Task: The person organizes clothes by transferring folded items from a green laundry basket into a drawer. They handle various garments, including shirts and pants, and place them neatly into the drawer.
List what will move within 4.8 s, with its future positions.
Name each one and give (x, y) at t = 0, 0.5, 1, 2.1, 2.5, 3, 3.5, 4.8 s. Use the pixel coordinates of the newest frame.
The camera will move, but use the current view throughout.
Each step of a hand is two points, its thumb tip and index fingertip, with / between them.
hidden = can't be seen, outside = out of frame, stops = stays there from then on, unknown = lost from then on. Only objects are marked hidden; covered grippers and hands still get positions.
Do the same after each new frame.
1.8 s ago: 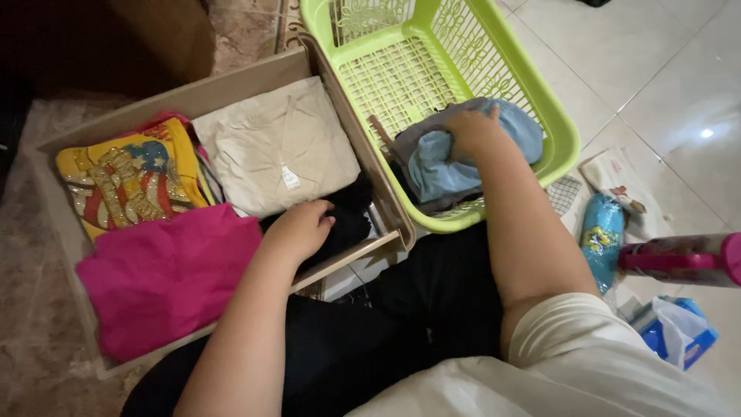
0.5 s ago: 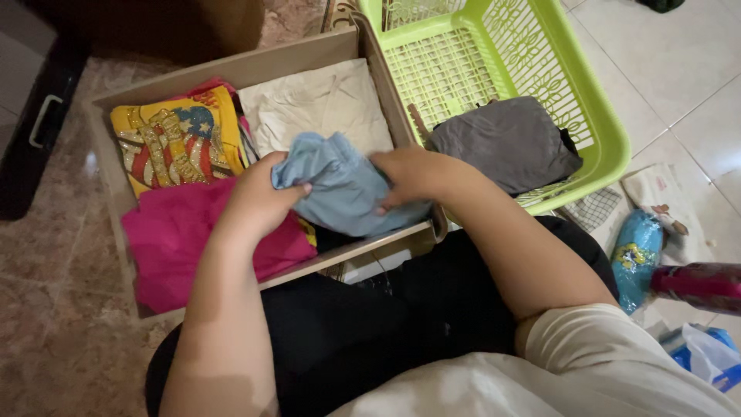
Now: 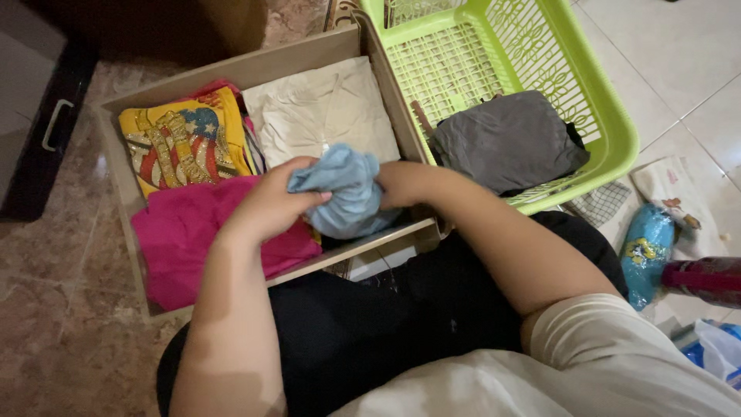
light blue garment: (345, 192) (345, 215) (366, 212) (398, 200) stops
taupe gray folded garment: (509, 141) (509, 141) (509, 141) (490, 159) (502, 152) (516, 121) (387, 131) (205, 157)
left hand: (328, 197)/(328, 172) (299, 240)/(291, 228) (326, 220)/(346, 208) (344, 229)/(351, 216) (351, 220)/(356, 206) (393, 208)/(396, 194) (364, 155)/(395, 150) (134, 157)/(179, 106)
right hand: (376, 213)/(363, 188) (385, 207)/(376, 198) (384, 194)/(380, 185) (509, 135)/(491, 111) (526, 126)/(514, 114) (549, 115)/(551, 110) (442, 104)/(403, 112) (414, 159)/(421, 163)

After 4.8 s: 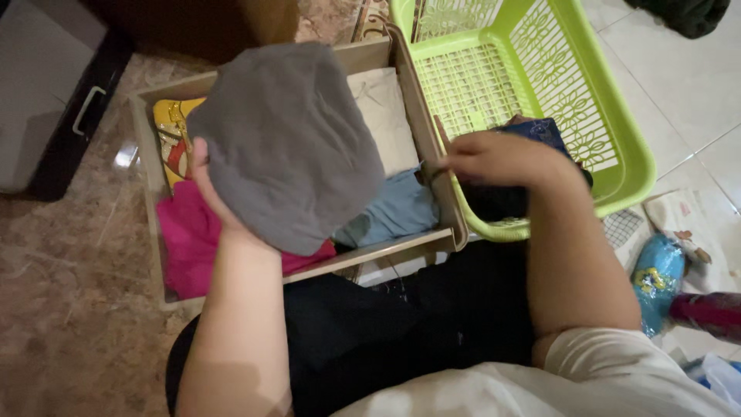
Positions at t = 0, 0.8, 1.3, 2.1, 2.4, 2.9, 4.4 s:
taupe gray folded garment: (287, 145) (375, 134) (377, 214) (389, 212) (403, 207) stops
black garment: (498, 199) (498, 199) (498, 199) (498, 199) (503, 180) (532, 153) (393, 195)
left hand: (200, 141)/(243, 99) (218, 116)/(282, 83) (325, 215)/(312, 187) (361, 207)/(361, 199) (368, 224)/(368, 196) (377, 214)/(373, 192) (365, 229)/(373, 214)
right hand: (446, 172)/(451, 176) (439, 167)/(431, 122) (415, 189)/(413, 165) (399, 222)/(383, 205) (525, 193)/(534, 133) (562, 159)/(567, 129) (515, 118)/(522, 88)

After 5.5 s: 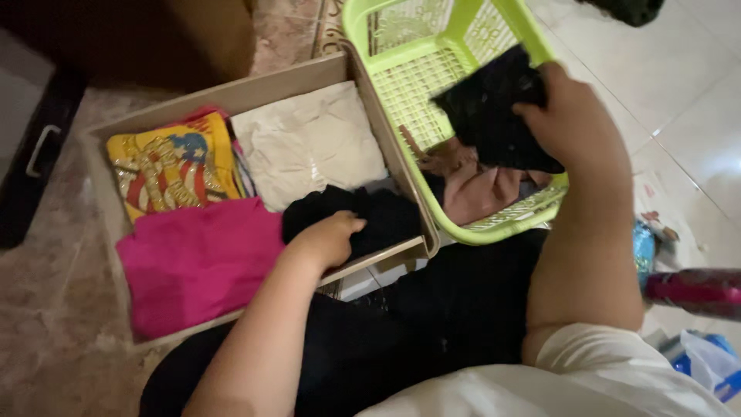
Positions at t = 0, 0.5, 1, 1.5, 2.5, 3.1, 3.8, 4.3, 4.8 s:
navy patterned folded garment: (496, 114) (336, 216) (336, 206) (342, 223) stops
brown ruffled garment: (480, 185) (480, 185) (480, 185) (480, 177) (473, 169) (468, 169) (487, 141) (542, 99) (304, 152)
left hand: (342, 242)/(363, 223) (295, 214)/(258, 180) (346, 248)/(344, 191) (348, 250)/(348, 192) (349, 251)/(346, 192) (348, 250)/(344, 192) (349, 250)/(345, 190) (366, 212)/(338, 174) (236, 176)/(247, 148)
right hand: (520, 110)/(542, 76) (359, 192)/(370, 146) (382, 242)/(363, 233) (478, 166)/(478, 118) (478, 147)/(517, 110) (486, 150)/(507, 150) (520, 100)/(510, 105) (608, 62)/(580, 46) (361, 95)/(340, 94)

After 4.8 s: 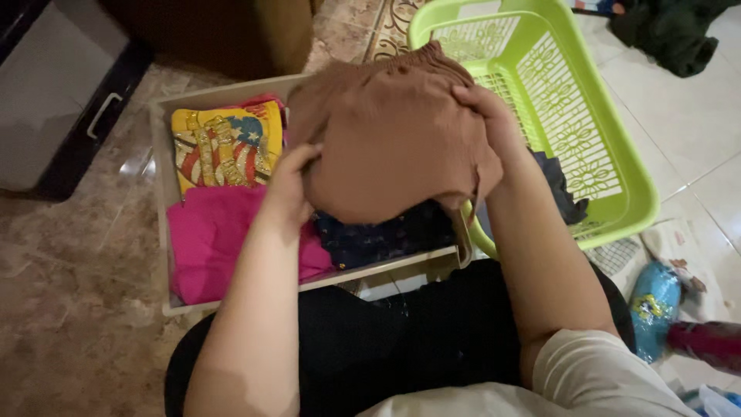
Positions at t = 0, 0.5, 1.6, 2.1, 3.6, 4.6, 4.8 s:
brown ruffled garment: (394, 137) (344, 150) (351, 129) stops
slate gray folded garment: (553, 188) (553, 188) (553, 188) (516, 198) (406, 202) (373, 203) (367, 203)
left hand: (317, 148)/(327, 126) (310, 169)/(285, 133) (333, 201)/(326, 164) (398, 197)/(396, 184) (360, 193)/(368, 171) (376, 247)/(376, 171) (379, 252)/(377, 174)
right hand: (458, 93)/(433, 90) (393, 199)/(373, 164) (391, 205)/(411, 197) (535, 189)/(540, 148) (430, 217)/(408, 182) (410, 248)/(382, 174) (410, 251)/(380, 176)

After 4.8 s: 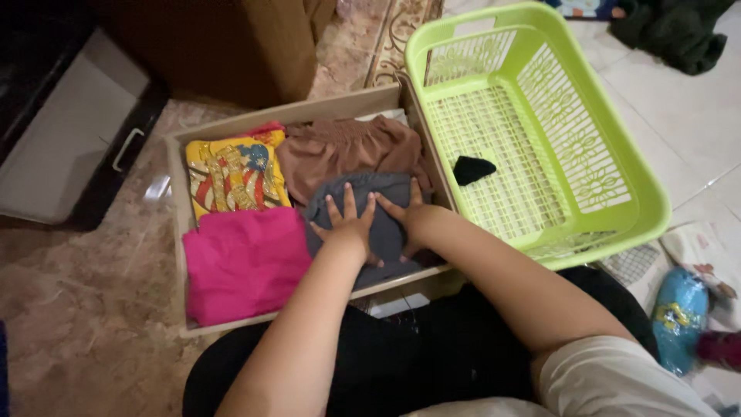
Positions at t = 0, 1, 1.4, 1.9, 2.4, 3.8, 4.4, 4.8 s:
slate gray folded garment: (365, 222) (391, 218) stops
small black sock: (472, 170) (477, 170) (476, 139) (380, 132) (388, 123) (405, 107) stops
turquoise plastic-wrapped roll: (678, 317) (678, 317) (678, 317) (678, 317) (678, 317) (693, 300) (710, 261) (474, 214)
left hand: (380, 270)/(373, 192) (384, 270)/(376, 192) (385, 270)/(376, 191) (387, 270)/(374, 191) (386, 264)/(375, 187) (474, 256)/(472, 230) (490, 247)/(480, 230) (478, 238)/(475, 213)
right hand: (411, 266)/(376, 194) (491, 171)/(509, 127) (467, 153)/(482, 119) (391, 141)/(393, 132) (390, 138)/(398, 108) (656, 310)/(670, 309) (704, 290)/(731, 266) (507, 284)/(520, 229)

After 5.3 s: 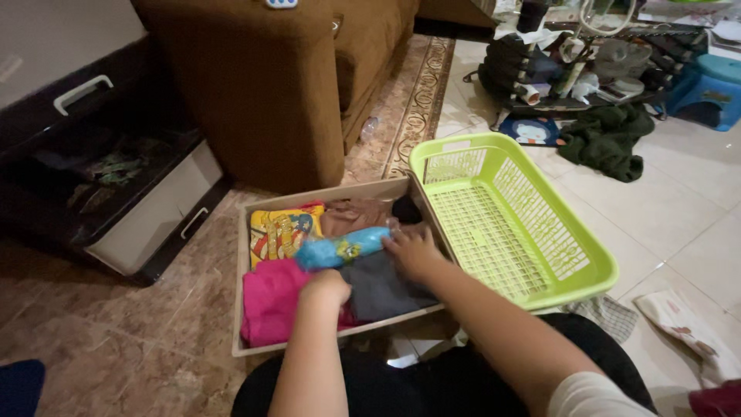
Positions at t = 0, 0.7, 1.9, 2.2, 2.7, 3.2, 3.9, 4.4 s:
turquoise plastic-wrapped roll: (345, 248) (376, 226) (340, 215) stops
white cloth with teddy bears: (685, 334) (685, 334) (676, 352) (675, 350) (506, 234) (398, 310) (356, 239) (354, 239)
beige plastic drawer: (342, 264) (342, 264) (342, 264) (342, 264) (342, 264) (342, 264) (342, 264) (319, 237)
left hand: (352, 284)/(341, 291) (338, 231)/(336, 229) (447, 293)/(440, 251) (447, 292)/(440, 250) (428, 271)/(413, 244) (351, 293)/(364, 266) (372, 256)/(355, 233) (394, 282)/(377, 240)
right hand: (393, 259)/(388, 238) (389, 262)/(383, 233) (649, 344)/(686, 359) (676, 334)/(711, 353) (530, 224)/(533, 178) (434, 321)/(421, 311) (413, 228)/(415, 216) (420, 226)/(430, 218)

